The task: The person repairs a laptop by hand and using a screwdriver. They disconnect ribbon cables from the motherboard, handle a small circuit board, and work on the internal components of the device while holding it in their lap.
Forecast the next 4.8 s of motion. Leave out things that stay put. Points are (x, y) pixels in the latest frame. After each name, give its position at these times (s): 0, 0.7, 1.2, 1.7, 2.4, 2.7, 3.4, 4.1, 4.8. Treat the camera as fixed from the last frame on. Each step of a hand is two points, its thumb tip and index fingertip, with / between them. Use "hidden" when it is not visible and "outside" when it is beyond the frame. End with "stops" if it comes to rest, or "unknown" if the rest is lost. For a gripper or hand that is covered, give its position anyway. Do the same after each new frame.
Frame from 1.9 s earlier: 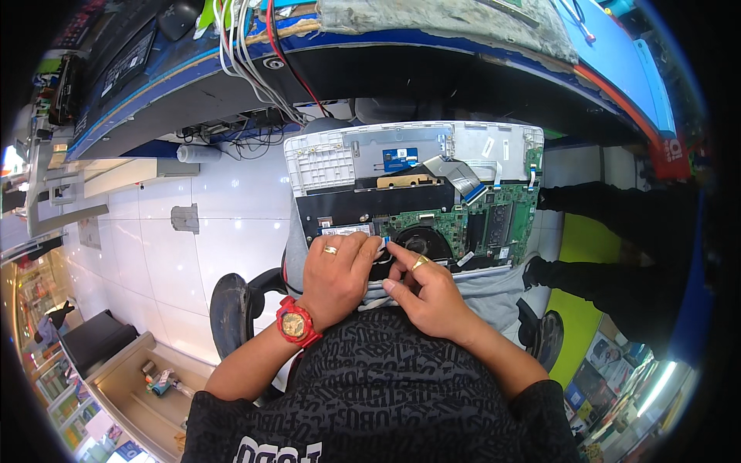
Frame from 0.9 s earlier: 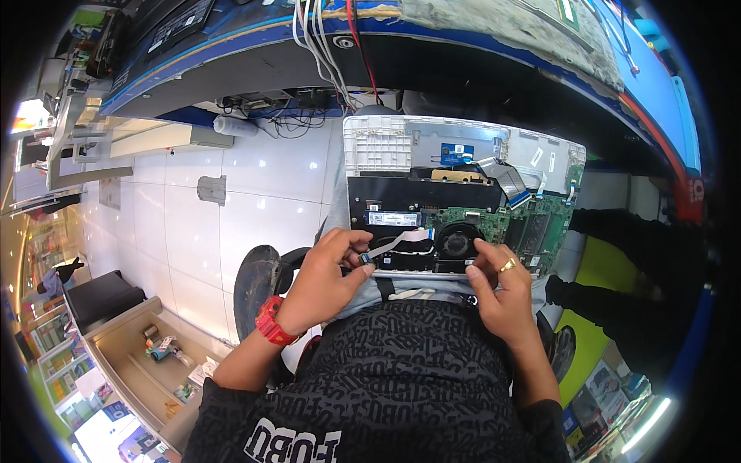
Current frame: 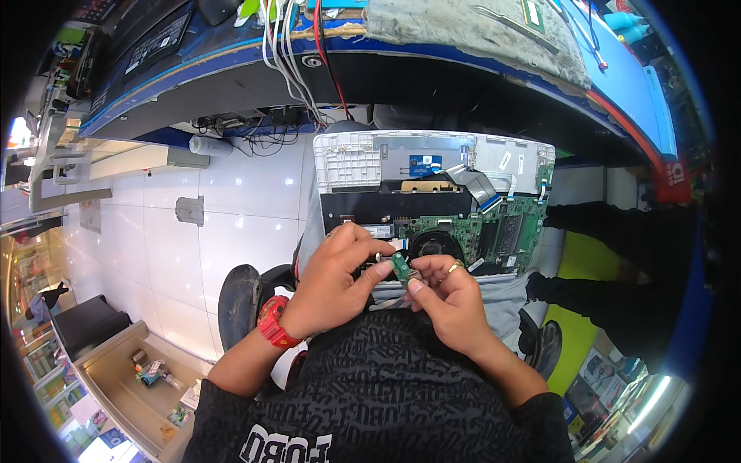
left hand: (385, 269)/(387, 257) (396, 270)/(389, 262) (393, 271)/(389, 266) (388, 291)/(400, 273) (381, 279)/(390, 267) (324, 249)/(315, 225) (339, 247)/(342, 243) (387, 283)/(383, 275) (380, 290)/(392, 279)
right hand: (410, 285)/(409, 270) (402, 285)/(404, 262) (402, 285)/(402, 264) (408, 281)/(407, 256) (410, 282)/(408, 256) (406, 291)/(406, 268) (401, 291)/(401, 268) (405, 285)/(404, 262) (399, 298)/(391, 260)

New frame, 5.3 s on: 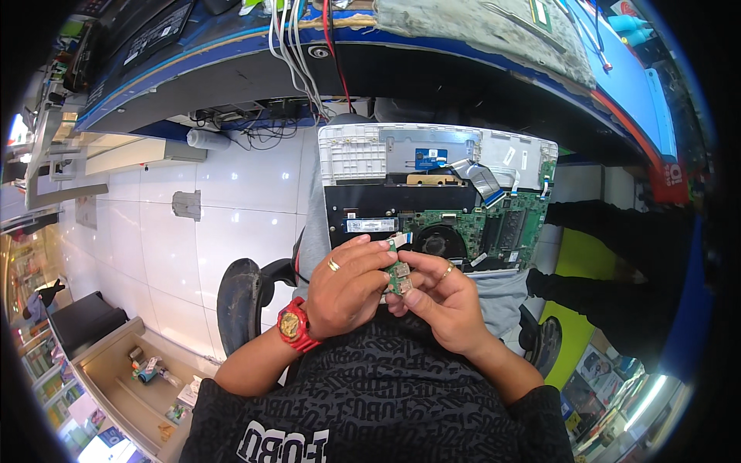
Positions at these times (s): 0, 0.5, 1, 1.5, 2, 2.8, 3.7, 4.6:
small green circuit board: (397, 273) (367, 256) (358, 241) (362, 239) (363, 241) (356, 244) (368, 247) (343, 249)
white ribbon cable with blue ends: (398, 241) (394, 243) (390, 240) (392, 240) (392, 239) (387, 240) (394, 239) (380, 243)
left hand: (381, 276)/(386, 276) (359, 257)/(359, 263) (360, 243)/(350, 241) (365, 241)/(354, 238) (354, 244)/(355, 242) (350, 243)/(350, 242) (364, 257)/(360, 252) (349, 258)/(337, 254)
right hand: (405, 294)/(397, 253) (484, 266)/(493, 233) (544, 216)/(541, 205) (542, 215)/(542, 204) (536, 214)/(539, 204) (531, 213)/(533, 202) (537, 214)/(537, 204) (416, 263)/(414, 241)

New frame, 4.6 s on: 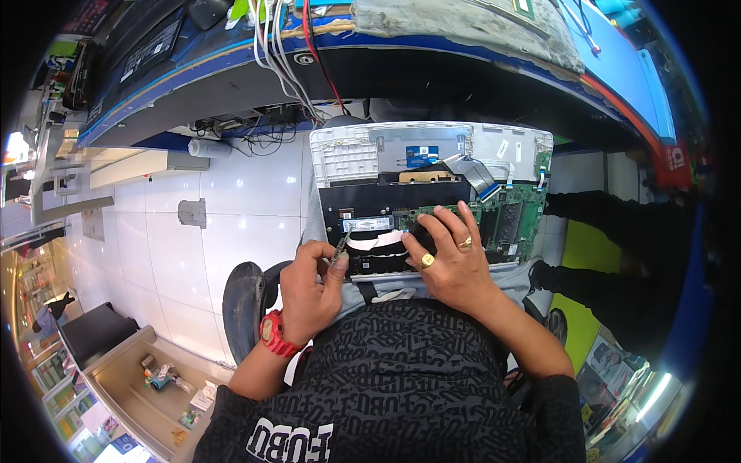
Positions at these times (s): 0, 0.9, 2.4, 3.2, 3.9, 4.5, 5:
small green circuit board: (339, 250) (333, 249) hidden hidden hidden (344, 274) (346, 277)
white ribbon cable with blue ends: (375, 242) (375, 241) (387, 236) (398, 236) (390, 239) (373, 248) (374, 246)
left hand: (345, 259)/(334, 255) (336, 262)/(327, 239) (385, 243)/(380, 237) (397, 241)/(394, 238) (387, 252)/(382, 230) (352, 287)/(350, 244) (351, 289)/(360, 266)
right hand: (413, 261)/(410, 239) (425, 258)/(414, 244) (411, 247)/(410, 241) (431, 260)/(421, 239) (433, 260)/(422, 236) (510, 248)/(514, 226) (533, 216)/(543, 195)

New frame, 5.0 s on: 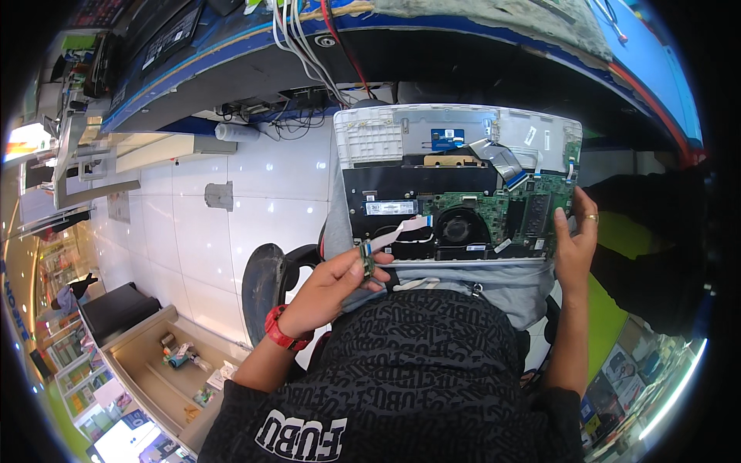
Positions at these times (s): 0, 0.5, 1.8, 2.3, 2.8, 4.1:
small green circuit board: (367, 262) (394, 277) (362, 256) (356, 240) (364, 258) (349, 244)
left hand: (372, 274)/(382, 251) (406, 286)/(407, 281) (361, 266)/(357, 245) (354, 243)/(354, 245) (364, 258)/(358, 252) (357, 243)/(345, 241)

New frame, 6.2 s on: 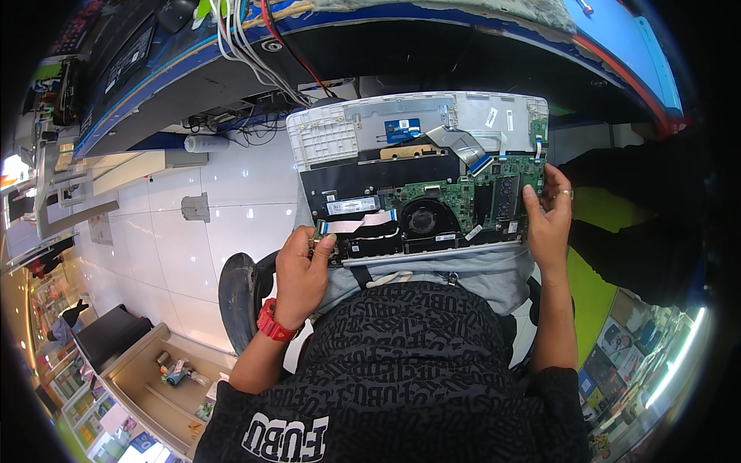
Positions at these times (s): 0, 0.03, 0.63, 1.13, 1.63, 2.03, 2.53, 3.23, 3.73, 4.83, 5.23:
small green circuit board: (321, 235) (321, 235) (319, 236) (316, 237) (315, 237) (315, 238) (306, 234) (292, 236) (302, 240) (318, 238) (321, 237)
white ribbon cable with blue ends: (359, 223) (359, 223) (357, 223) (354, 225) (353, 225) (352, 224) (345, 221) (331, 220) (338, 221) (357, 222) (360, 219)
left hand: (331, 236)/(322, 243) (331, 236)/(322, 243) (331, 235)/(321, 242) (327, 237)/(320, 245) (326, 238)/(317, 248) (324, 237)/(317, 247) (315, 233)/(314, 245) (311, 230)/(310, 245) (316, 235)/(315, 240) (334, 238)/(323, 248) (332, 244)/(315, 230)
right hand: (528, 187)/(542, 166) (529, 186)/(542, 166) (545, 177)/(536, 168) (541, 179)/(533, 170) (547, 175)/(534, 169) (554, 173)/(536, 168) (527, 212)/(525, 208) (523, 227)/(527, 214) (519, 221)/(523, 217) (529, 212)/(527, 204) (530, 211)/(528, 202)

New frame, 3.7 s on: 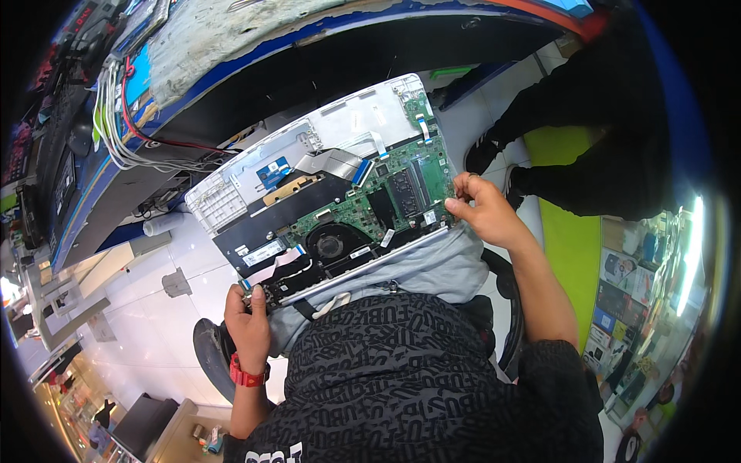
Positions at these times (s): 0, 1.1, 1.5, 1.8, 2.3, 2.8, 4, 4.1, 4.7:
small green circuit board: (248, 294) (261, 288) (264, 286) (270, 286) (265, 285) (263, 284) (268, 284) stops
white ribbon cable with blue ends: (273, 267) (288, 263) (291, 260) (294, 258) (289, 259) (288, 258) (291, 260) stops
left hand: (257, 286)/(260, 290) (272, 285)/(269, 295) (274, 289)/(259, 281) (292, 298)/(274, 279) (283, 285)/(274, 273) (281, 282)/(272, 268) (289, 291)/(277, 282) (290, 291)/(279, 282) (287, 285)/(281, 275)
right hand: (448, 205)/(452, 199) (455, 191)/(451, 184) (456, 190)/(452, 181) (456, 189)/(453, 182) (454, 190)/(449, 182) (452, 190)/(450, 184) (451, 196)/(446, 185) (451, 195)/(447, 185) (456, 188)/(451, 178)

